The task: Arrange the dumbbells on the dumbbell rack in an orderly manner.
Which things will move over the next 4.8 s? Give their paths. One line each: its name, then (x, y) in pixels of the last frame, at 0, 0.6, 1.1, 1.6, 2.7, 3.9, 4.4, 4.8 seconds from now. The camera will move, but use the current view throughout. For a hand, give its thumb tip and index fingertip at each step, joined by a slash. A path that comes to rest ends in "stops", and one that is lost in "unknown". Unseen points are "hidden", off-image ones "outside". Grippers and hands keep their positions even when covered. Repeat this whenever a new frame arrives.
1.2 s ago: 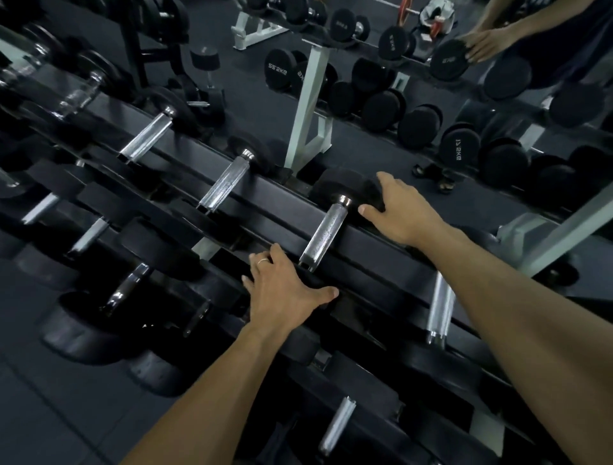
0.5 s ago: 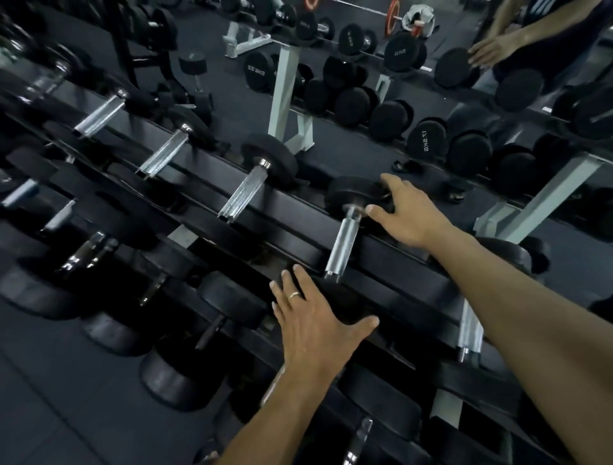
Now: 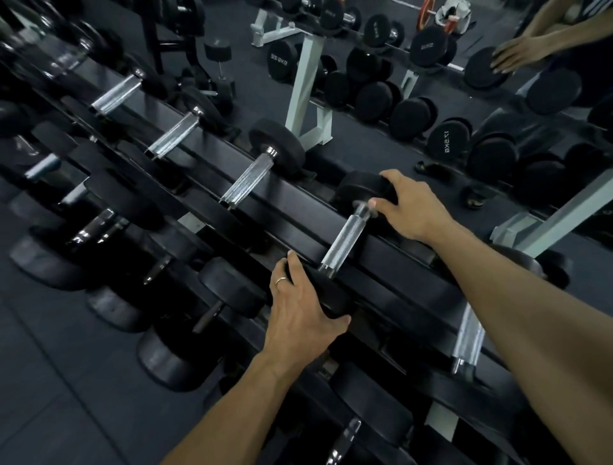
black dumbbell with chrome handle: (469, 336) (469, 336) (469, 336) (487, 332) (481, 333) (476, 327) stops
left hand: (354, 315)/(294, 246) (347, 317)/(292, 242) (393, 321)/(336, 259) (532, 416)/(421, 343) (516, 427)/(420, 337) outside outside outside
right hand: (370, 199)/(377, 176) (369, 199)/(381, 176) (430, 236)/(448, 191) (524, 281)/(537, 237) (516, 295)/(518, 254) outside outside outside

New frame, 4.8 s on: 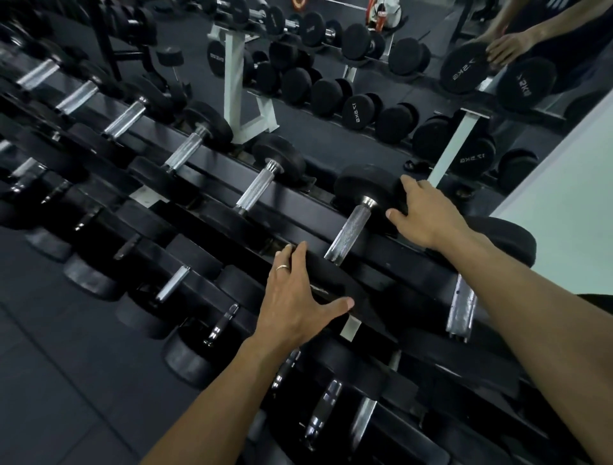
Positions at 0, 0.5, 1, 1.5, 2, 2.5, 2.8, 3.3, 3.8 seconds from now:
left hand: (353, 301)/(306, 238) (449, 343)/(400, 272) (543, 391)/(419, 317) (525, 386)/(418, 309) (520, 386)/(417, 305) (557, 403)/(478, 346) outside/(587, 410) outside/(595, 412) outside/(612, 413)
right hand: (388, 210)/(405, 177) (485, 248)/(502, 215) (491, 251)/(500, 233) (499, 250)/(511, 238) (502, 255)/(515, 239) outside outside outside outside

